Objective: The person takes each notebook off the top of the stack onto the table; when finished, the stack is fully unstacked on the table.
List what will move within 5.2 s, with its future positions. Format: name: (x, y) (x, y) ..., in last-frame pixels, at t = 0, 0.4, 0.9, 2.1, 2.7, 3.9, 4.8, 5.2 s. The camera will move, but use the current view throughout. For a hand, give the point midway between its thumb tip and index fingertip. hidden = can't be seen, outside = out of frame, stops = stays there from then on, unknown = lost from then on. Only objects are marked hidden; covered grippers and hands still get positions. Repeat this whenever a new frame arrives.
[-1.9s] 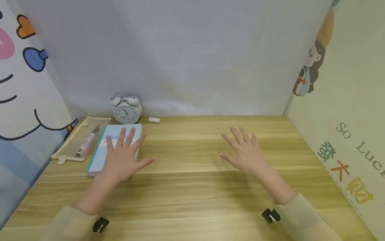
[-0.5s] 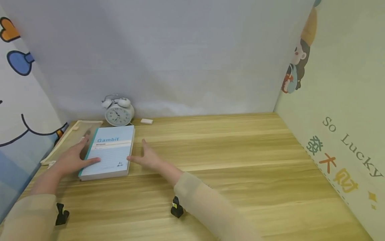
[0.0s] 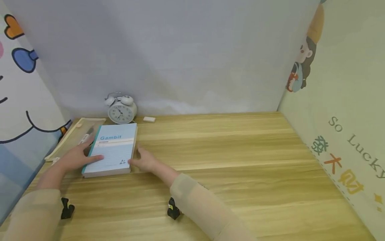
light blue Gambit notebook: (112, 148) (112, 148) (114, 141) (156, 136) (161, 146) stops
left hand: (102, 144) (102, 143) (100, 137) (142, 136) (147, 146) (118, 142) (99, 149) (99, 149)
right hand: (134, 150) (131, 151) (134, 146) (173, 140) (177, 150) (155, 143) (131, 153) (128, 155)

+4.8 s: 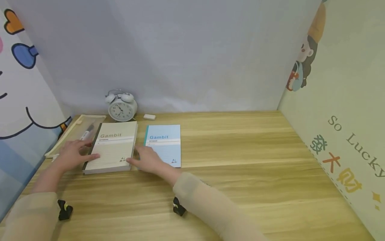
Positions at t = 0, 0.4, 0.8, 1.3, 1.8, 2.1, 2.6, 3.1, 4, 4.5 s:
cream Gambit notebook: (112, 146) (112, 145) (113, 145) (116, 146) (131, 136) (142, 130) (167, 126) (194, 129) (204, 142) (204, 144)
left hand: (100, 146) (100, 146) (100, 146) (105, 145) (116, 136) (125, 132) (148, 128) (174, 132) (186, 145) (186, 143)
right hand: (131, 150) (129, 153) (129, 153) (133, 149) (149, 139) (161, 133) (185, 130) (209, 133) (217, 147) (216, 147)

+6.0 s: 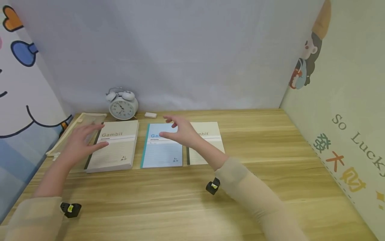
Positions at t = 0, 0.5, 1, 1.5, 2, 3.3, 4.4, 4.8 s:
cream Gambit notebook: (114, 145) (114, 145) (114, 145) (114, 144) (114, 143) (133, 123) (186, 103) (212, 104)
left hand: (109, 134) (101, 137) (98, 144) (100, 146) (101, 145) (117, 125) (164, 109) (189, 109)
right hand: (161, 125) (145, 133) (136, 145) (131, 151) (131, 151) (152, 123) (205, 109) (229, 111)

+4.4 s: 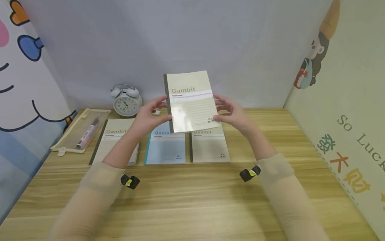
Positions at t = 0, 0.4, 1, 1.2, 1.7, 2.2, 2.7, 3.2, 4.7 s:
cream Gambit notebook: (192, 101) (217, 103) (246, 115) (248, 121) (247, 132) (248, 138) stops
left hand: (169, 107) (194, 107) (222, 118) (225, 124) (227, 134) (229, 140) (228, 141) (227, 135) (135, 125)
right hand: (209, 107) (234, 110) (260, 122) (261, 127) (258, 136) (258, 140) (259, 141) (256, 127) (175, 112)

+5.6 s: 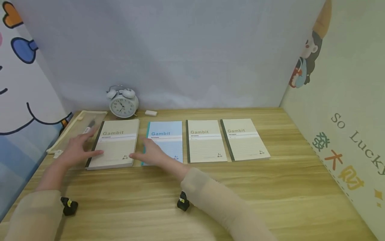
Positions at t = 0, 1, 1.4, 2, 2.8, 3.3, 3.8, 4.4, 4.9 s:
cream Gambit notebook: (114, 143) (115, 143) (115, 143) (117, 146) (112, 179) (105, 199) (103, 204) stops
left hand: (103, 138) (102, 144) (103, 143) (103, 142) (99, 169) (92, 190) (89, 196) (91, 170) (103, 146)

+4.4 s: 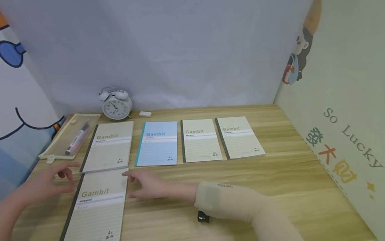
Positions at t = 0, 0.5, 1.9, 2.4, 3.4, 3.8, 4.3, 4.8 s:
cream Gambit notebook: (108, 145) (108, 145) (108, 146) (108, 143) (123, 133) (133, 146) (146, 172) (153, 193)
left hand: (85, 173) (97, 149) (97, 148) (97, 144) (109, 134) (118, 144) (129, 167) (138, 184)
right hand: (127, 180) (129, 152) (128, 149) (129, 145) (145, 127) (155, 138) (166, 163) (173, 179)

